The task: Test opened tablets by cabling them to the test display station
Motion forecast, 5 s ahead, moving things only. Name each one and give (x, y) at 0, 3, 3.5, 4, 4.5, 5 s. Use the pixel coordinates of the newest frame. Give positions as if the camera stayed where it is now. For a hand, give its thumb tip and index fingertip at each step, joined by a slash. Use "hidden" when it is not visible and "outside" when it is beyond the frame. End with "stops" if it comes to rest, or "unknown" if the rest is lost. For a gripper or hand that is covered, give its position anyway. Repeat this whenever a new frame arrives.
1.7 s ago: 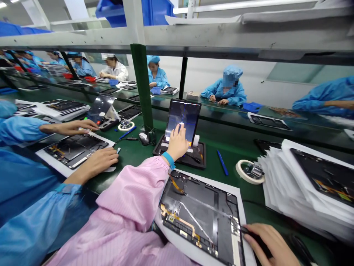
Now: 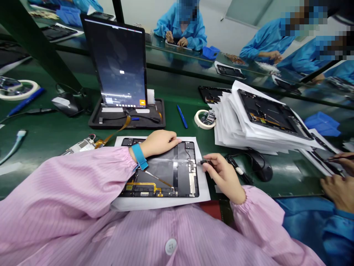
black cable with angled plug: (204, 162) (200, 166) (200, 166) (200, 166) (199, 165) (197, 165)

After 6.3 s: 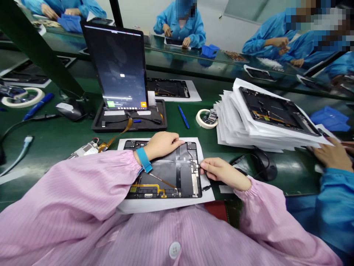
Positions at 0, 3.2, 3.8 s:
black wired computer mouse: (265, 165) hidden (272, 168)
black cable with angled plug: (201, 166) (202, 166) (221, 156)

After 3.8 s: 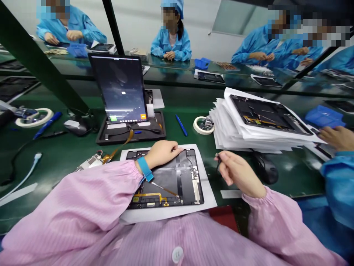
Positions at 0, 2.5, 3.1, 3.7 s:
black wired computer mouse: (265, 168) (252, 155) (260, 162) (278, 168)
black cable with angled plug: (218, 160) (198, 170) stops
right hand: (218, 154)/(215, 162) (252, 163)/(258, 153) (254, 165)/(262, 153) (294, 166)/(285, 161)

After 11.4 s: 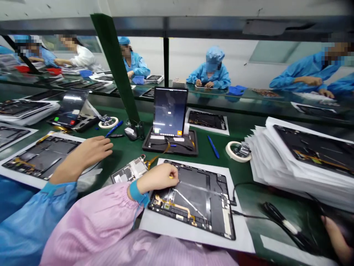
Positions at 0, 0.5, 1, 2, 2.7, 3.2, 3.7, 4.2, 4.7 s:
black wired computer mouse: hidden (334, 226) (334, 226) (334, 226) outside (353, 233) (345, 228) stops
orange flex ribbon cable: (171, 177) (160, 175) hidden hidden hidden hidden hidden hidden hidden
left hand: (175, 180)/(174, 182) (207, 170)/(204, 172) (213, 170)/(205, 172) (212, 170)/(205, 172) (213, 172)/(204, 174) (214, 169)/(206, 170) (214, 170)/(206, 170) (214, 170)/(206, 172) (205, 153)/(203, 151)

